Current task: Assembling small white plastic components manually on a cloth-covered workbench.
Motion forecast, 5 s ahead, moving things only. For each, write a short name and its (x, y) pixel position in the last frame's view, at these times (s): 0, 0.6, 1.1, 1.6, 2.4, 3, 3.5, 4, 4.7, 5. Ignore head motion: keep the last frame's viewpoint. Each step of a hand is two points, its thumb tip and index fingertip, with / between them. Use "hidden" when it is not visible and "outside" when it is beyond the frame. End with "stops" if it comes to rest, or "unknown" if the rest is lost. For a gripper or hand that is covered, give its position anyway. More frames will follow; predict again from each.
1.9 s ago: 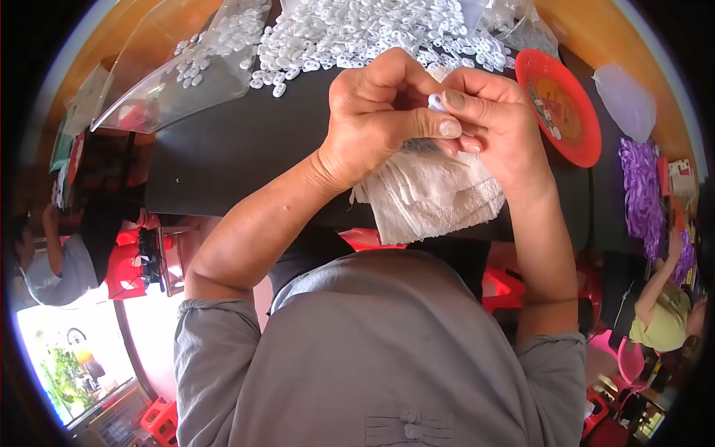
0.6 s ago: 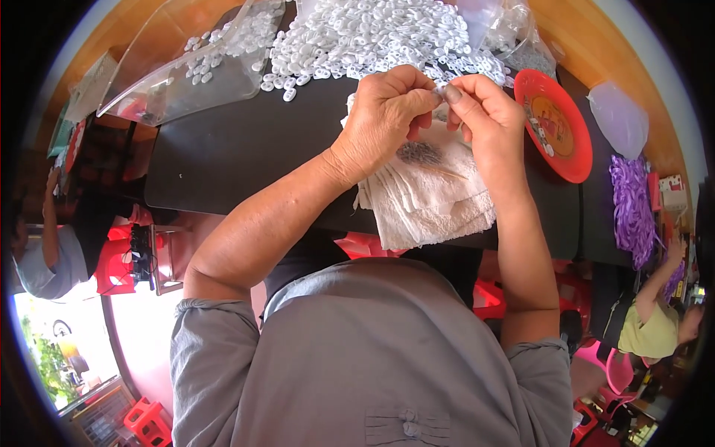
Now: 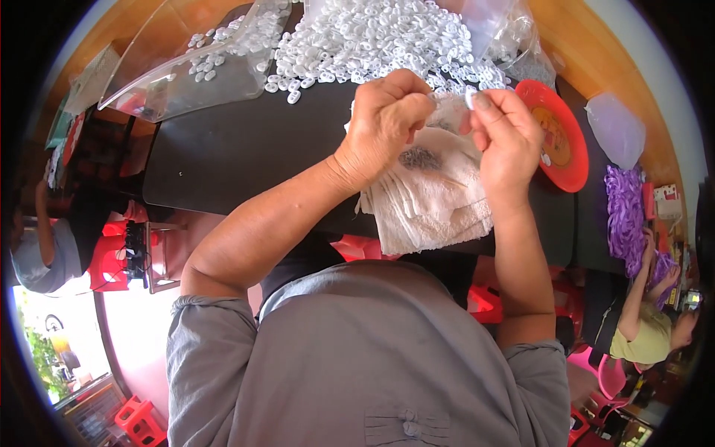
white oval plastic component: (470, 98) (462, 97) (459, 94) (449, 102) (457, 100) (444, 103) hidden hidden hidden hidden
left hand: (432, 100)/(431, 108) (438, 100)/(434, 107) (438, 102)/(435, 109) (439, 102)/(437, 111) (444, 97)/(440, 109) (441, 101)/(438, 111) (435, 98)/(431, 105) (442, 114)/(438, 117) stops
right hand: (478, 96)/(470, 101) (468, 94)/(460, 98) (468, 95)/(461, 99) (457, 100)/(451, 106) (464, 95)/(457, 102) (450, 100)/(445, 107) (478, 100)/(487, 105) (475, 118)/(486, 122) (483, 114)/(493, 118) (481, 112)/(489, 118)

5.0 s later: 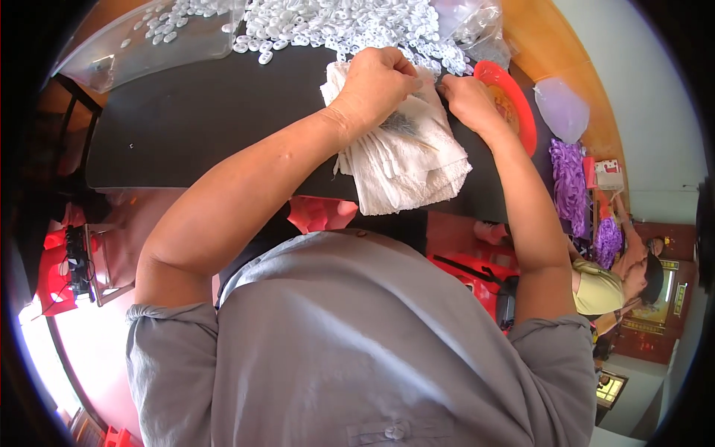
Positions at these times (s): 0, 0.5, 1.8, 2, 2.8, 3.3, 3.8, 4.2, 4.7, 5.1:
white oval plastic component: hidden (443, 87) (417, 82) (433, 72) hidden hidden hidden hidden hidden hidden
small white plastic insert: hidden hidden hidden hidden hidden hidden hidden hidden (392, 57) (411, 58)
left hand: (419, 81)/(412, 81) (425, 99)/(428, 82) (423, 94)/(425, 82) (435, 83)/(430, 68) (269, 80)/(253, 60) (332, 47)/(337, 31) (331, 60)/(330, 51) (335, 56)/(329, 49) (386, 50)/(377, 55) (404, 51)/(405, 64)
right hand: (441, 88)/(447, 93) (451, 83)/(452, 103) (438, 80)/(425, 88) (452, 73)/(436, 82) (429, 84)/(431, 86) (423, 94)/(425, 92) (426, 94)/(426, 90) (430, 88)/(431, 85) (422, 84)/(420, 80) (419, 69)/(417, 68)

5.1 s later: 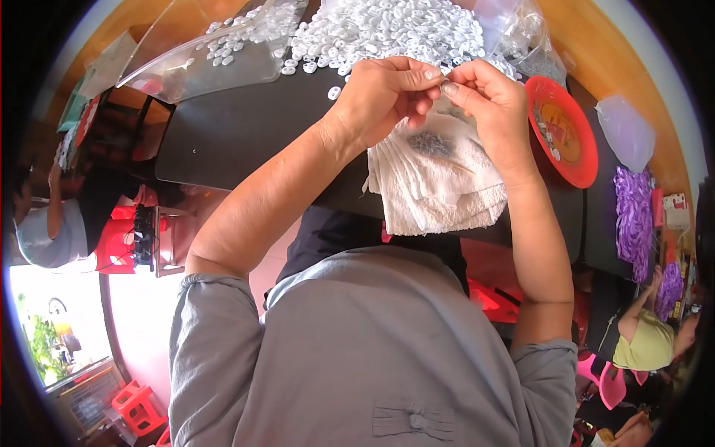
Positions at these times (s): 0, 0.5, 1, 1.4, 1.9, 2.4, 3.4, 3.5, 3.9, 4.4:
small white plastic insert: (440, 75) (440, 74) (430, 82) (427, 88) (428, 89) (439, 92) (435, 86) stops
left hand: (431, 68)/(436, 82) (433, 69)/(434, 80) (424, 82)/(422, 85) (425, 88)/(422, 90) (421, 87)/(421, 91) (434, 92)/(433, 98) (429, 84)/(431, 90) (430, 85)/(430, 90) stops
right hand: (449, 86)/(449, 85) (444, 92)/(444, 96) (451, 134)/(453, 127) (450, 124)/(443, 118) (442, 120)/(434, 114) (459, 94)/(455, 87) (455, 87)/(454, 85) (455, 87)/(454, 85) (454, 88)/(454, 85) (445, 90)/(448, 87)

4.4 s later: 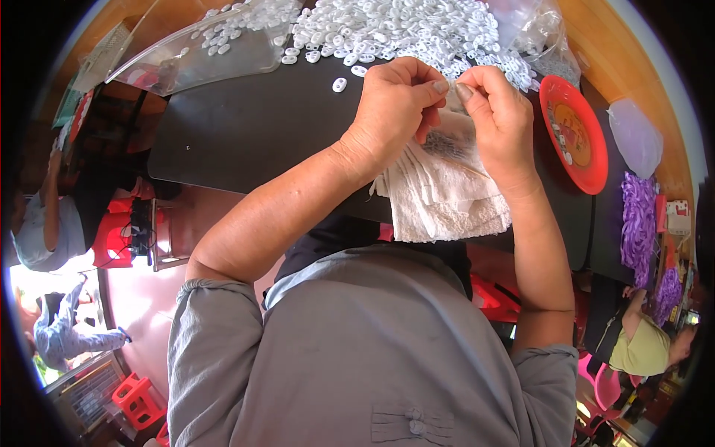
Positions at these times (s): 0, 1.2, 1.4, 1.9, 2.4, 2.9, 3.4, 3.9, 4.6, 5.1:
white oval plastic shell: hidden hidden hidden hidden hidden hidden (436, 95) hidden hidden (467, 73)
left hand: (444, 83)/(441, 91) (453, 92)/(449, 94) (456, 93)/(453, 95) (448, 89)/(444, 94) (449, 94)/(444, 99) (440, 90)/(439, 98) (417, 66)/(416, 73) (423, 68)/(421, 75) (418, 66)/(417, 73) (435, 70)/(433, 77)
right hand: (461, 87)/(465, 84) (475, 84)/(471, 83) (480, 92)/(476, 89) (475, 94)/(470, 88) (466, 90)/(466, 91) (453, 92)/(448, 97) (474, 84)/(469, 79) (448, 94)/(444, 91) (446, 92)/(444, 89) (473, 71)/(464, 70)

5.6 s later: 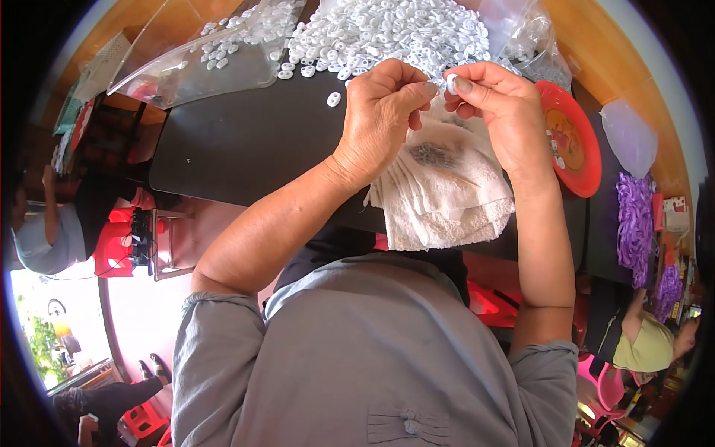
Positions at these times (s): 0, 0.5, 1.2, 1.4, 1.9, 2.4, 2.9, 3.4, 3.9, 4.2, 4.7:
white oval plastic shell: (451, 83) (448, 82) (450, 83) (453, 94) (450, 99) (442, 102) (442, 95) (438, 82) hidden hidden hidden
left hand: (430, 86)/(427, 92) (429, 83)/(428, 90) (446, 91)/(442, 77) (454, 107)/(454, 83) (458, 117)/(451, 88) (456, 116)/(439, 99) (455, 107)/(443, 92) (430, 86)/(429, 91) (427, 92)/(429, 98) (427, 85)/(426, 93) (441, 89)/(438, 97)
right hand: (461, 80)/(449, 75) (454, 81)/(446, 77) (464, 76)/(452, 86) (464, 80)/(453, 94) (462, 87)/(450, 102) (455, 95)/(438, 105) (456, 86)/(440, 97) (448, 81)/(442, 90) (455, 82)/(450, 87) (476, 78)/(468, 76) (459, 87)/(459, 88)

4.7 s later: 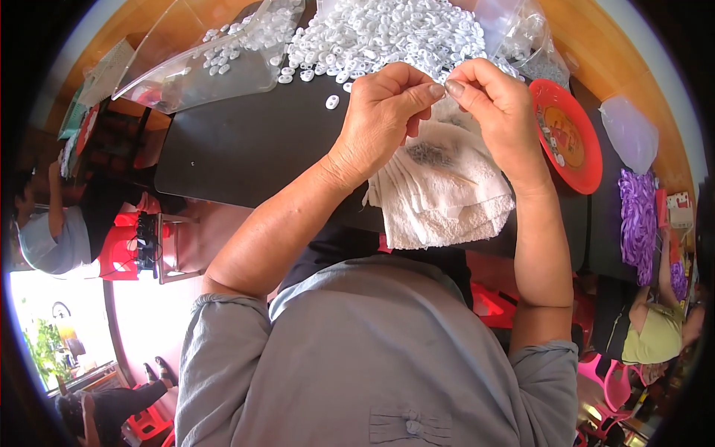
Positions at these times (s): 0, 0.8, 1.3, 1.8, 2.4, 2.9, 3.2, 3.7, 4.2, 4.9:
left hand: (435, 89)/(434, 97) (426, 82)/(422, 93) (424, 90)/(421, 97) (414, 83)/(414, 93) (420, 81)/(418, 92) (421, 80)/(421, 88) unknown
right hand: (453, 86)/(454, 87) (446, 82)/(445, 82) (448, 90)/(444, 86) (430, 91)/(425, 92) (455, 79)/(446, 62) (449, 83)/(440, 65) (438, 87)/(430, 71) (444, 78)/(438, 82) (439, 80)/(436, 89) (501, 115)/(508, 115)

